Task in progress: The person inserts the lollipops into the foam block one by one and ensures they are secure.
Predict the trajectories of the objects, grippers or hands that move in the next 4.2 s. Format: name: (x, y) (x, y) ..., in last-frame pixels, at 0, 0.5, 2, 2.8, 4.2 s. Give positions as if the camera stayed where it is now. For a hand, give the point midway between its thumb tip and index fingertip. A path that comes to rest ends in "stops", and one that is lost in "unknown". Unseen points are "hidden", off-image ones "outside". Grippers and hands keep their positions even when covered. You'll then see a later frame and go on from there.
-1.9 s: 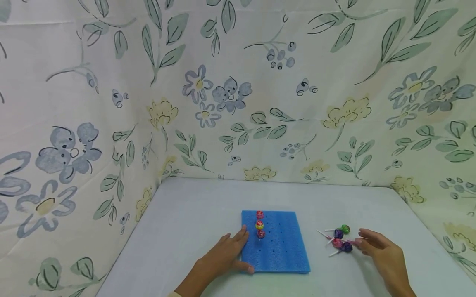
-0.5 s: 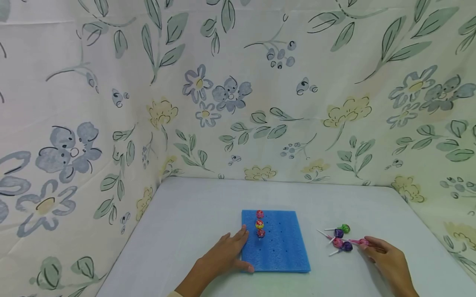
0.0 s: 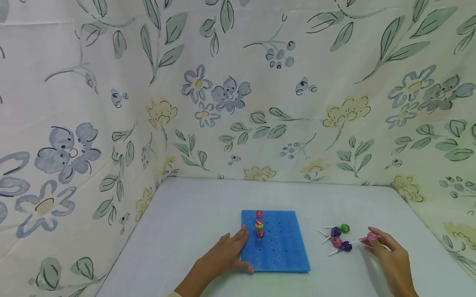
pink lollipop: (372, 237) (364, 231) (322, 231) (303, 233) (270, 239)
right hand: (370, 233) (364, 232) (319, 237) (299, 241) (266, 247)

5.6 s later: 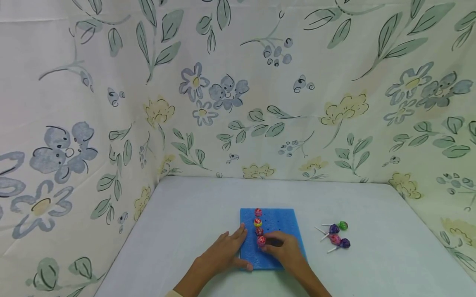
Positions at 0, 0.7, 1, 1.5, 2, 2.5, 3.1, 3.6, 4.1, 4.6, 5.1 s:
purple lollipop: (345, 243) (345, 243) (345, 243) (345, 243) (345, 243) (345, 243) (345, 242) (345, 242) (349, 239) (350, 234) (340, 229)
right hand: (261, 245) (284, 240) (296, 239) (316, 238) (334, 238) (347, 240) (347, 243) (347, 243) (351, 239) (343, 232) (337, 227)

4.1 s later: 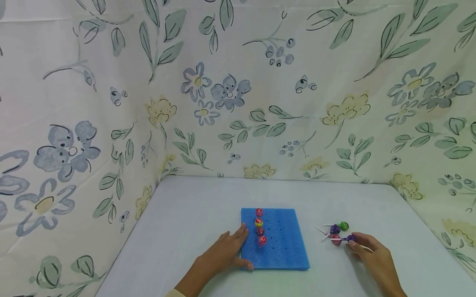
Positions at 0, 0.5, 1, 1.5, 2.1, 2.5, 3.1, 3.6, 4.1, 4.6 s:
purple lollipop: (350, 239) (352, 234) (341, 229) (333, 226) (316, 222) (302, 218) (283, 215) (275, 211) (272, 211) (269, 213)
right hand: (352, 240) (344, 233) (338, 227) (330, 225) (312, 228) (298, 225) (279, 219) (271, 217) (268, 216) (267, 220)

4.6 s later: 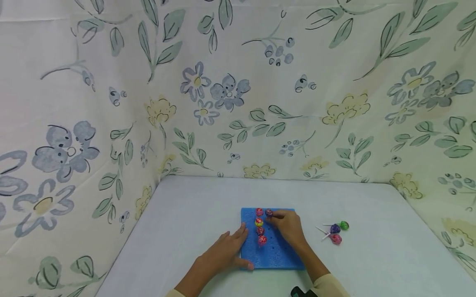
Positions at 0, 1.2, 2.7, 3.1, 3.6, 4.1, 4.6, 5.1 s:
pink lollipop: (336, 239) (336, 239) (336, 239) (336, 239) (336, 239) (337, 235) (335, 229) (329, 222)
right hand: (267, 220) (290, 222) (335, 234) (339, 237) (338, 239) (335, 235) (330, 229) (326, 220)

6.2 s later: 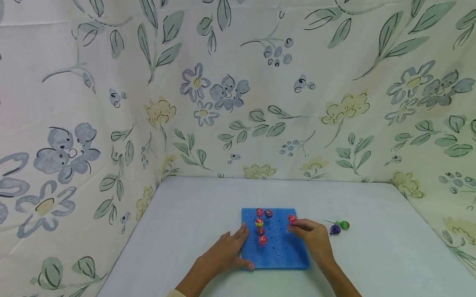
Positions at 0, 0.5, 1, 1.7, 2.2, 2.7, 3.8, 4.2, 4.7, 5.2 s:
pink lollipop: (292, 219) (281, 219) (276, 218) (273, 221) stops
right hand: (289, 226) (278, 227) (272, 226) (271, 228) (272, 227) (284, 225) (327, 222) (341, 222) (347, 222) (347, 224)

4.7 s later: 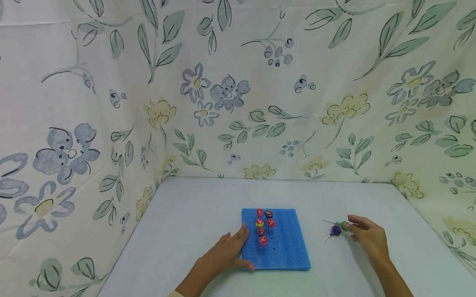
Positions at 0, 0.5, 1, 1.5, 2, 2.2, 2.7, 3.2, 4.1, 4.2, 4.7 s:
green lollipop: (345, 225) (344, 225) (346, 224) (349, 217) (348, 213) (341, 217) (325, 215) (310, 221) (285, 227) (283, 226) (277, 227)
right hand: (348, 222) (347, 225) (349, 225) (349, 217) (345, 211) (340, 213) (322, 221) (307, 228) (281, 234) (279, 234) (274, 235)

